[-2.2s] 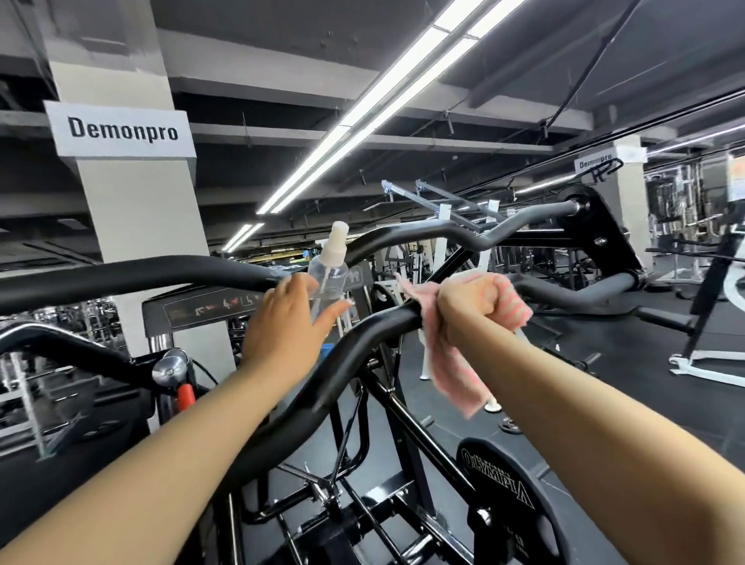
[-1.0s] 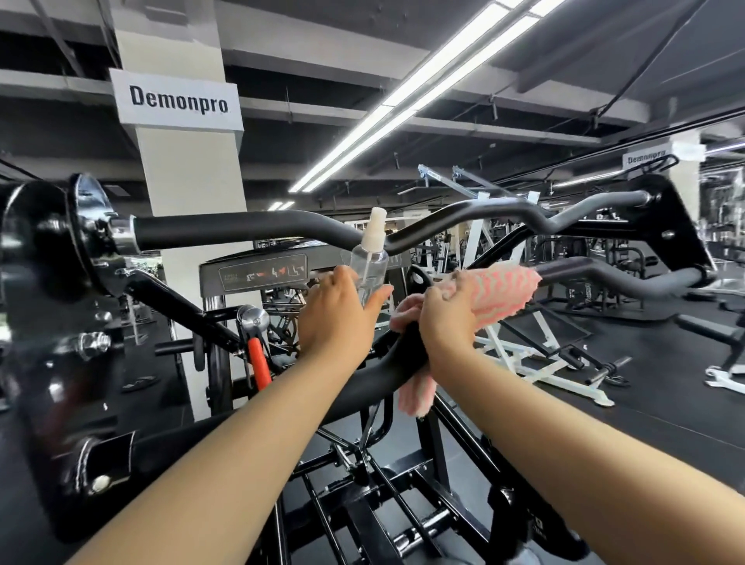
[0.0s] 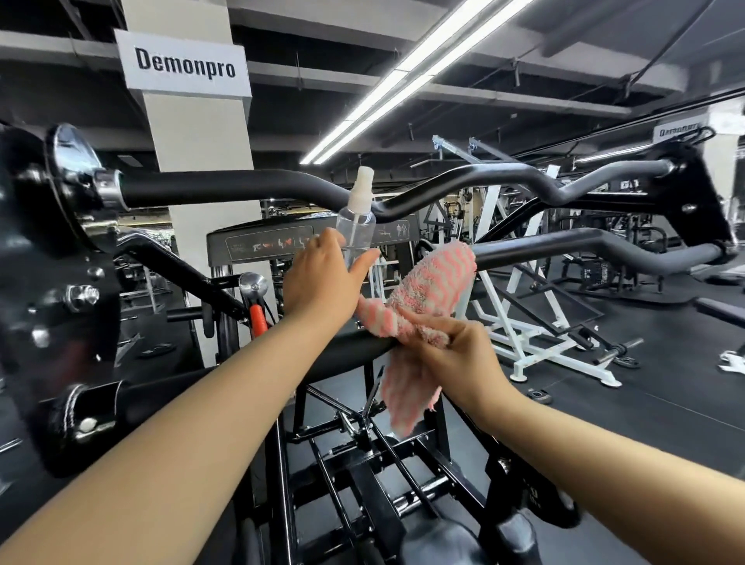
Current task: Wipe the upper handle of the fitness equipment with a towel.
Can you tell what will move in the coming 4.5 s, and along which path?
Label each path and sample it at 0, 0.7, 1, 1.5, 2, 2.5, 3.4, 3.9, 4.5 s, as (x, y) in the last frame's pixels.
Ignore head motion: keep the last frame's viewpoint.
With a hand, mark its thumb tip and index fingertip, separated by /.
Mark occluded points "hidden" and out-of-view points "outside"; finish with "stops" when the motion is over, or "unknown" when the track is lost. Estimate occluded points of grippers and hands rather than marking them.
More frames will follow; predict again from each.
clear spray bottle: (354, 230) (352, 233) (359, 236) (353, 246) (326, 226) outside outside outside (71, 369)
pink striped towel: (419, 326) (412, 371) (492, 286) (552, 260) (441, 281) (272, 505) outside outside (22, 405)
left hand: (375, 244)/(341, 238) (373, 244)/(339, 239) (381, 249)/(348, 240) (376, 256)/(343, 247) (346, 236)/(311, 229) (52, 409)/(95, 393) outside outside (33, 374)/(35, 368)
right hand: (401, 339)/(395, 321) (430, 322)/(411, 332) (506, 241)/(477, 234) (557, 241)/(552, 209) (400, 324)/(375, 291) (239, 416)/(199, 388) outside outside (66, 361)/(75, 353)

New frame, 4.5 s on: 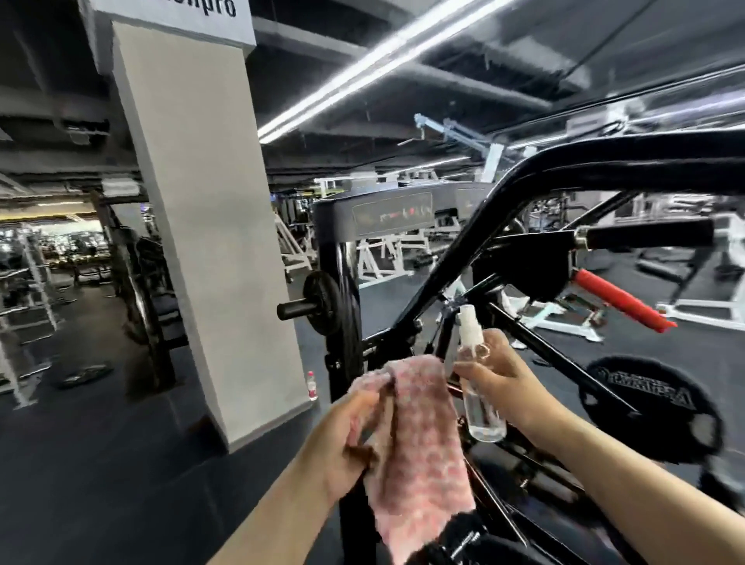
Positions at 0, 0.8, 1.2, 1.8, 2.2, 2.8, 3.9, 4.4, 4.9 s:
clear spray bottle: (478, 376) (568, 325) (586, 301) (639, 283) (684, 275) (618, 325) outside outside outside
pink striped towel: (417, 448) (501, 320) (512, 304) (526, 284) (528, 288) (527, 289) (605, 285) (712, 273) (696, 287)
left hand: (383, 398)/(400, 387) (519, 282)/(519, 279) unknown
right hand: (449, 367)/(459, 352) (547, 310)/(547, 264) (570, 274)/(587, 234) (623, 264)/(613, 215) (670, 259)/(672, 207) (609, 312)/(598, 264) (721, 254)/outside outside outside

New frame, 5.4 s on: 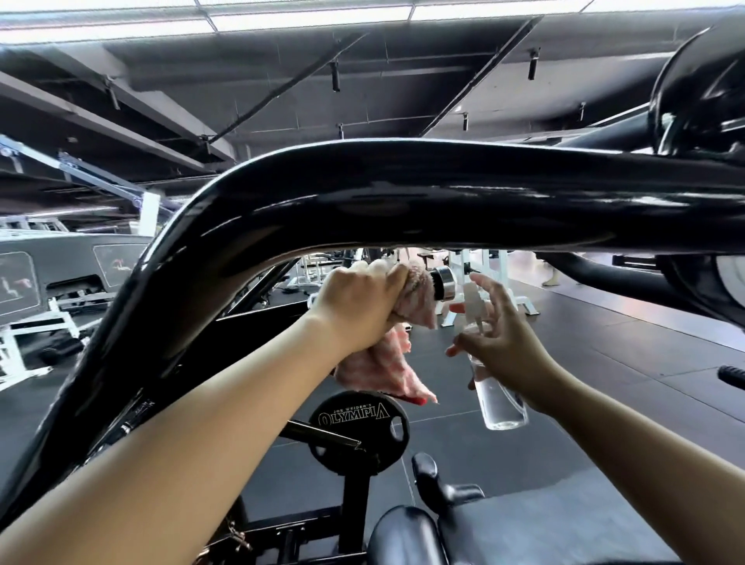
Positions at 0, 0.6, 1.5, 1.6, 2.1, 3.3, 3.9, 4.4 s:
clear spray bottle: (489, 359) (493, 373) (371, 355) (354, 349) (294, 319) (283, 332) stops
pink striped towel: (387, 340) (360, 343) (403, 441) (392, 420) (340, 397) (391, 322) (441, 334) (393, 334)
left hand: (411, 305)/(399, 264) (367, 309)/(355, 268) (380, 358)/(388, 348) (360, 325)/(370, 339) (322, 266)/(314, 298) (291, 290)/(278, 316) (292, 289)/(282, 293) (293, 290)/(286, 293)
right hand: (453, 340)/(465, 276) (455, 344)/(469, 300) (347, 317)/(377, 322) (343, 301)/(370, 314) (335, 254)/(343, 276) (426, 218)/(413, 211) (392, 279)/(373, 275) (330, 297)/(344, 276)

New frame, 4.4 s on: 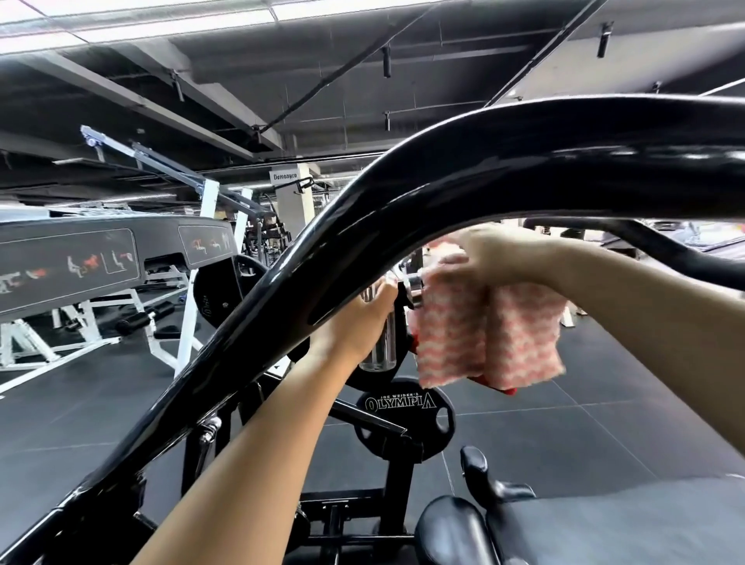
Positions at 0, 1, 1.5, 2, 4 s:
pink striped towel: (487, 320) (457, 331) (483, 331) (468, 326) (572, 301)
left hand: (394, 270)/(383, 274) (387, 267)/(384, 296) (385, 267)/(384, 291) (388, 274)/(375, 290) (389, 276)/(372, 297)
right hand: (425, 280)/(433, 260) (428, 339)/(424, 332) (401, 310)/(404, 307) (412, 307)/(416, 305) (540, 268)/(531, 269)

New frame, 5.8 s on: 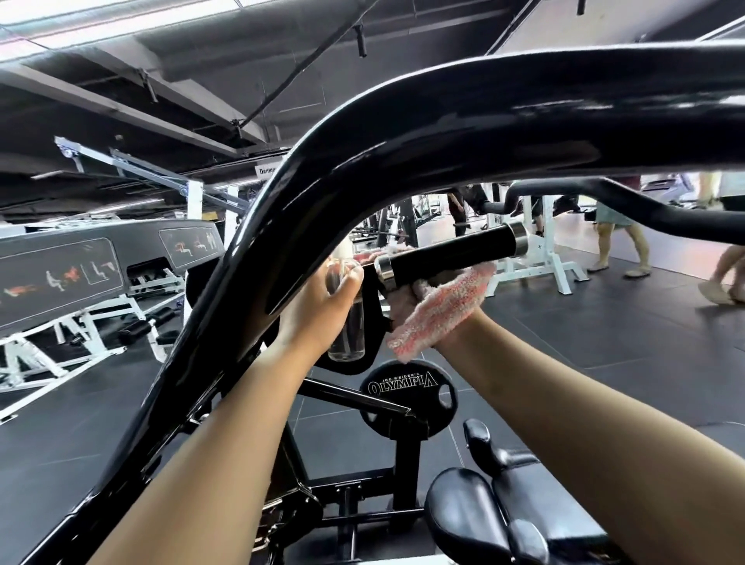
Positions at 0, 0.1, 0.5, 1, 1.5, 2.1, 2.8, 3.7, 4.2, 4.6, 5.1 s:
clear spray bottle: hidden (346, 297) (346, 300) (346, 302) (345, 304) (369, 329) (337, 324) stops
pink striped towel: hidden hidden (515, 318) (468, 271) (506, 290) (531, 404) (426, 366) (424, 351) (483, 388) (468, 372) (524, 399)

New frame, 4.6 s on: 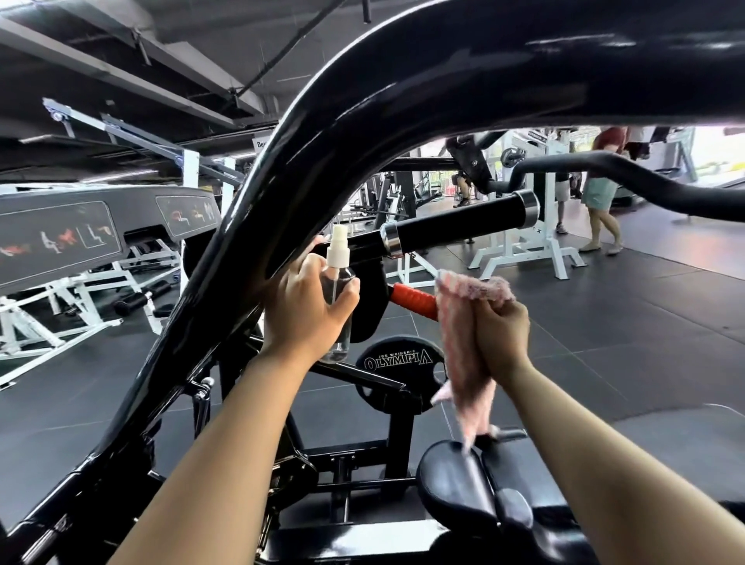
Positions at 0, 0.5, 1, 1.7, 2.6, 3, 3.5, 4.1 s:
pink striped towel: (468, 344) (522, 371) (475, 382) (501, 376) (471, 360) (465, 357) (461, 346) (450, 346)
right hand: (473, 297)/(472, 317) (514, 346)/(510, 351) (486, 327)/(481, 328) (481, 330)/(471, 331) (454, 339)/(453, 333) (418, 325)/(433, 306) (452, 264)/(457, 277) (428, 317)/(413, 313)

